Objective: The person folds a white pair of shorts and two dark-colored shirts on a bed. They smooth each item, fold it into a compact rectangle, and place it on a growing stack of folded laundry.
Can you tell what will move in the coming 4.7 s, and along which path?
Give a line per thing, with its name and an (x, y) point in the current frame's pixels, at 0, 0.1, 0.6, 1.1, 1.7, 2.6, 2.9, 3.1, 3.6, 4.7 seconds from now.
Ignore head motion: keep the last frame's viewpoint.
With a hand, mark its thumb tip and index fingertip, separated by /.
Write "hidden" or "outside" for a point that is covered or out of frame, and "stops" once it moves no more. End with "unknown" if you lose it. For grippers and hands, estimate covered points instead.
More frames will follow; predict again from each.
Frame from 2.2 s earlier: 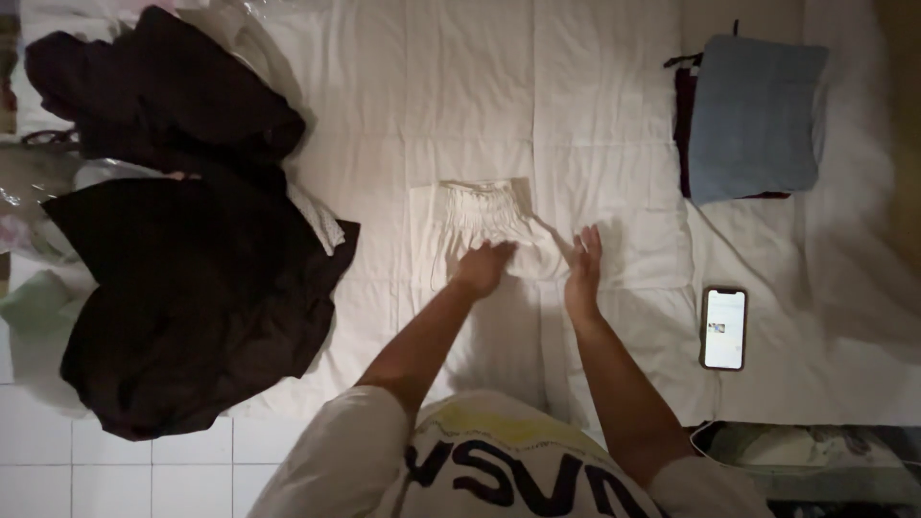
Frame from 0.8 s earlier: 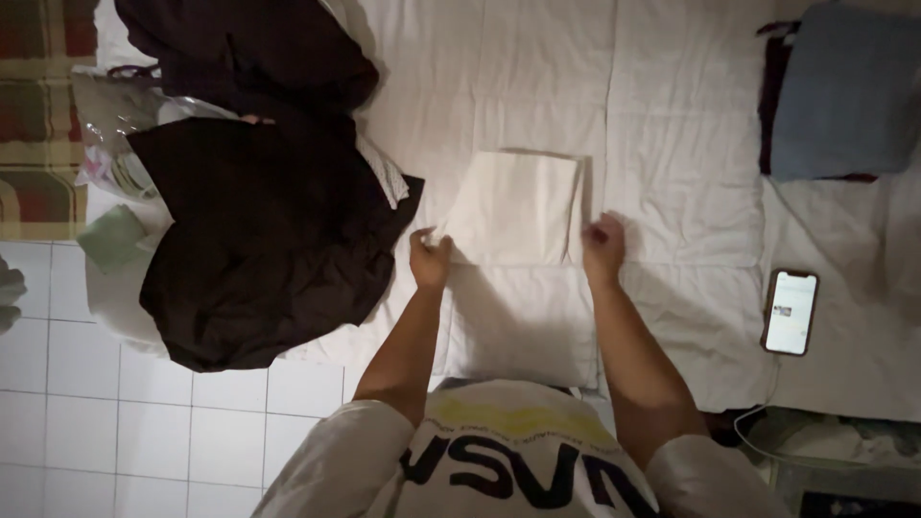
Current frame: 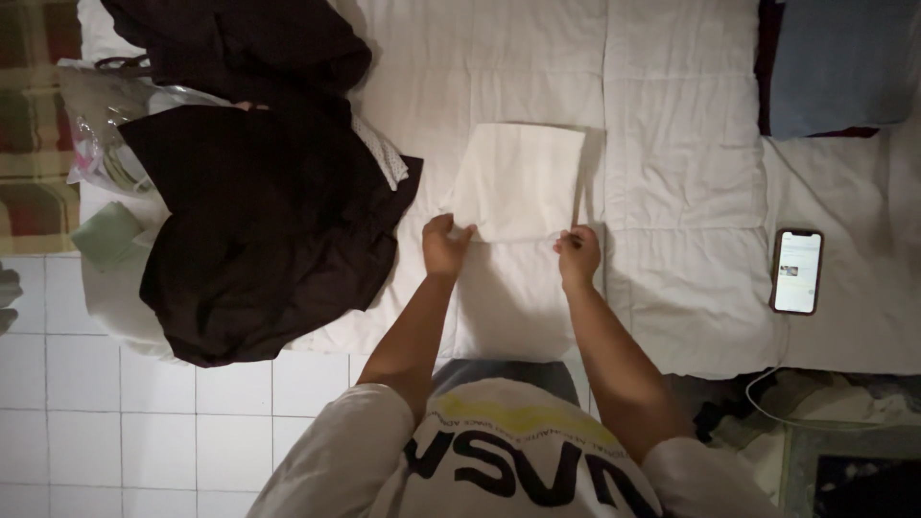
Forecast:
left hand: (477, 230)/(453, 220) (477, 230)/(458, 219) (481, 222)/(463, 227) (466, 213)/(455, 217) (461, 200)/(458, 212) (453, 194)/(460, 211) (457, 192)/(451, 176) (505, 190)/(504, 149) (500, 191)/(488, 144) (487, 205)/(486, 172)
right hand: (566, 232)/(570, 231) (568, 232)/(572, 231) (563, 227)/(568, 231) (577, 227)/(580, 228) (564, 241)/(568, 240) (573, 225)/(575, 234) (564, 220)/(576, 209) (508, 186)/(515, 153) (528, 162)/(557, 145) (525, 213)/(539, 177)

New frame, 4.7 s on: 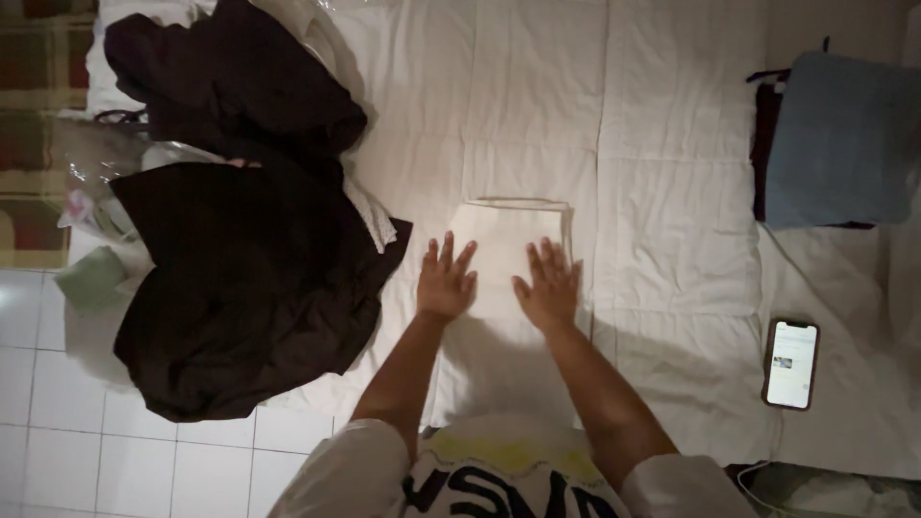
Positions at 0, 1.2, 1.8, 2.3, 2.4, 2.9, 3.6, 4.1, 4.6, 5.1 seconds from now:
white shorts: (504, 259) (540, 301) (668, 267) (772, 218) (777, 207) (805, 136) (807, 152) (804, 155) (798, 146) (798, 146)
left hand: (474, 274)/(475, 242) (474, 300)/(492, 275) (633, 255)/(601, 237) (751, 198)/(683, 196) (751, 183)/(708, 194) (781, 111)/(734, 131) (838, 150)/(844, 107) (813, 160)/(831, 117) (818, 167)/(827, 111) (707, 185)/(705, 206)
right hand: (514, 282)/(530, 247) (596, 337)/(592, 317) (731, 295)/(726, 277) (857, 219)/(868, 220) (861, 212)/(852, 208) (889, 111)/(907, 114) (818, 152)/(841, 106) (802, 148)/(866, 111) (834, 162)/(899, 131) (882, 210)/(874, 231)

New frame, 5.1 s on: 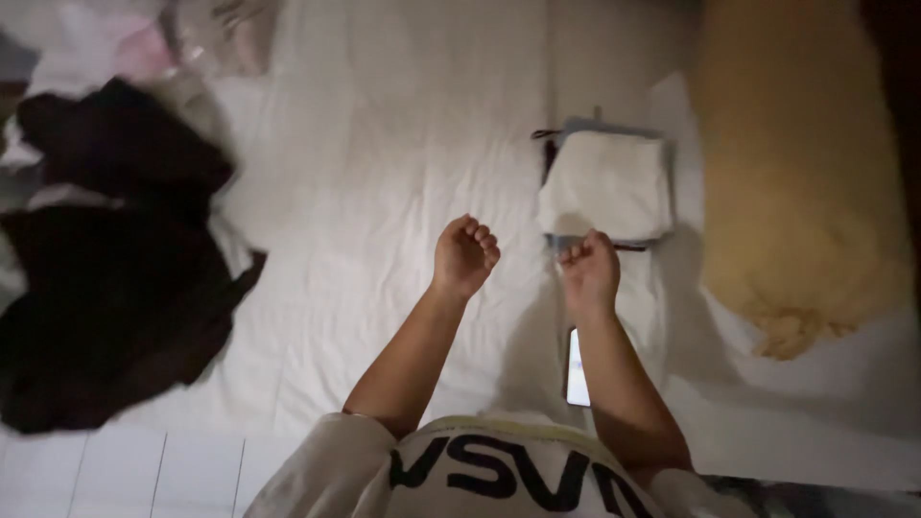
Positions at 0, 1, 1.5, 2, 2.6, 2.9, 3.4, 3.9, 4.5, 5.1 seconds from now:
small dark rectangular top: hidden hidden hidden hidden hidden (235, 255) (235, 255) (235, 255) (202, 279) (210, 302)
left hand: (464, 214)/(464, 231) outside outside outside outside outside (85, 260)/(100, 253) (89, 257)/(114, 254) (44, 277)/(76, 239) outside/(36, 261)
right hand: (597, 231)/(592, 247) (152, 509)/outside outside outside (63, 316)/(74, 331) (107, 257)/(110, 274) (172, 273)/(182, 261) (144, 282)/(139, 274) (81, 266)/(145, 266) (71, 288)/(154, 288)

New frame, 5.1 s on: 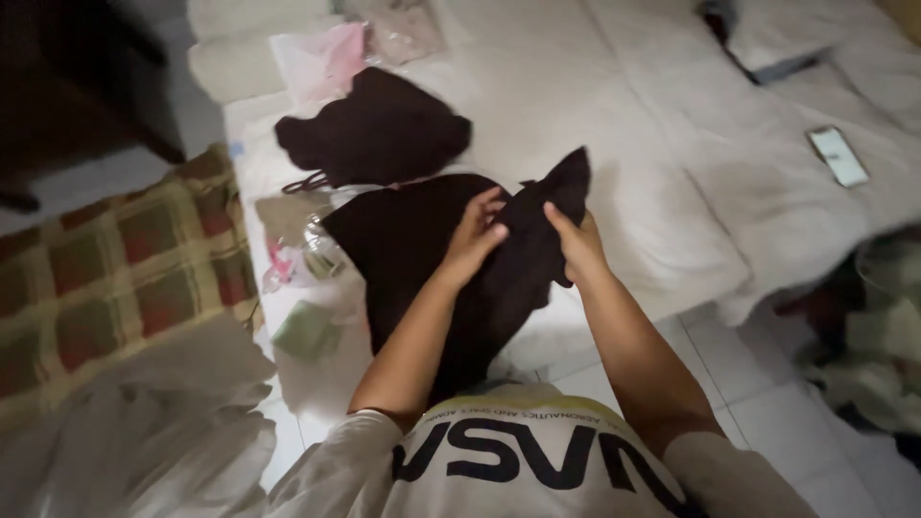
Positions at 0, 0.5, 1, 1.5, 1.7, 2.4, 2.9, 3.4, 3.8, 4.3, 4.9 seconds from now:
small dark rectangular top: (530, 242) (675, 361) outside outside outside outside outside outside outside outside outside
left hand: (507, 228)/(500, 192) (707, 403)/(722, 379) outside outside outside outside outside outside outside outside outside
right hand: (544, 199)/(563, 200) (760, 381)/(776, 362) outside outside outside outside outside outside outside outside outside

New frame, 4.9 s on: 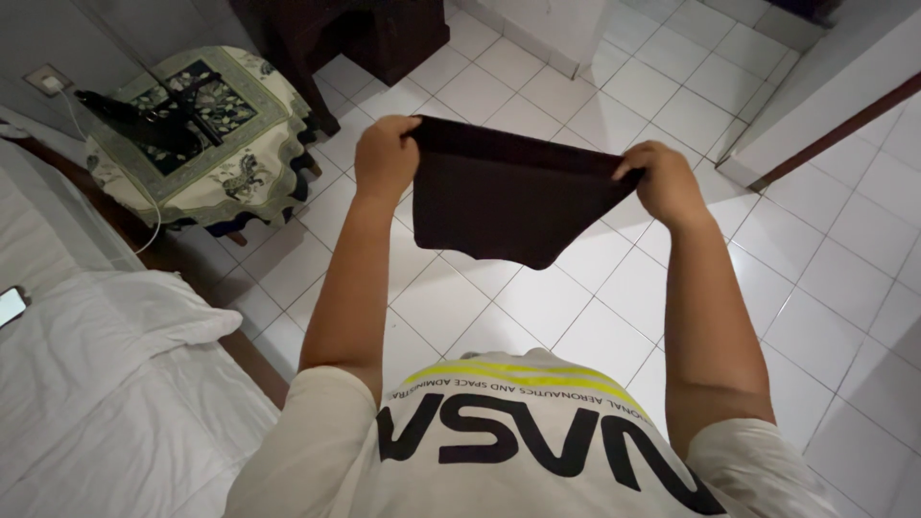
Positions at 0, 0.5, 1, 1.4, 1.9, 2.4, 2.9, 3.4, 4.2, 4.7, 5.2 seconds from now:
small dark rectangular top: (511, 191) (524, 191) (537, 211) (525, 195) (518, 195) (442, 196) (277, 201) (133, 237) outside outside outside
left hand: (405, 142)/(419, 125) (417, 150)/(432, 145) (432, 174)/(437, 176) (435, 177)/(445, 165) (386, 174)/(397, 175) (329, 219)/(325, 231) (139, 237)/(144, 264) (16, 322)/(5, 344) outside outside outside
right hand: (646, 182)/(619, 173) (644, 163)/(642, 161) (653, 190)/(643, 193) (633, 197)/(621, 177) (632, 140)/(619, 144) (557, 93)/(548, 93) (372, 88)/(374, 89) (171, 108)/(171, 95) outside outside outside

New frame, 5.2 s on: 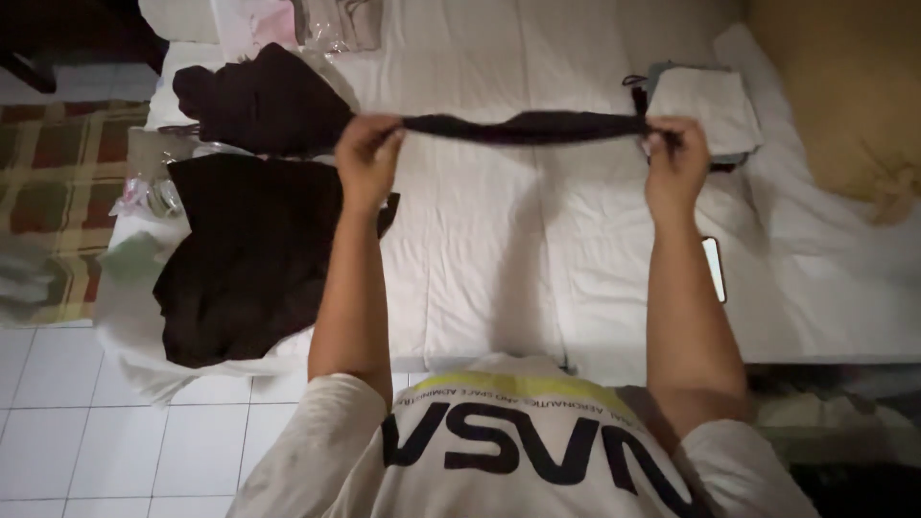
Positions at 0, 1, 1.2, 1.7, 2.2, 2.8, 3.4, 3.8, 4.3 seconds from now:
small dark rectangular top: (522, 128) (503, 218) (502, 212) (502, 209) (502, 209) (504, 215) (502, 213) (498, 207) (498, 207)
left hand: (402, 132)/(394, 123) (430, 260)/(427, 263) (427, 243)/(428, 243) (432, 211)/(431, 210) (428, 191)/(428, 193) (437, 187)/(429, 193) (435, 189)/(424, 199) (489, 218)/(487, 197) (489, 220)/(489, 190)
right hand: (650, 132)/(654, 128) (591, 271)/(590, 266) (593, 254)/(591, 247) (584, 207)/(585, 206) (578, 183)/(576, 186) (572, 175)/(571, 175) (566, 183)/(573, 197) (492, 209)/(495, 185) (513, 211)/(516, 191)

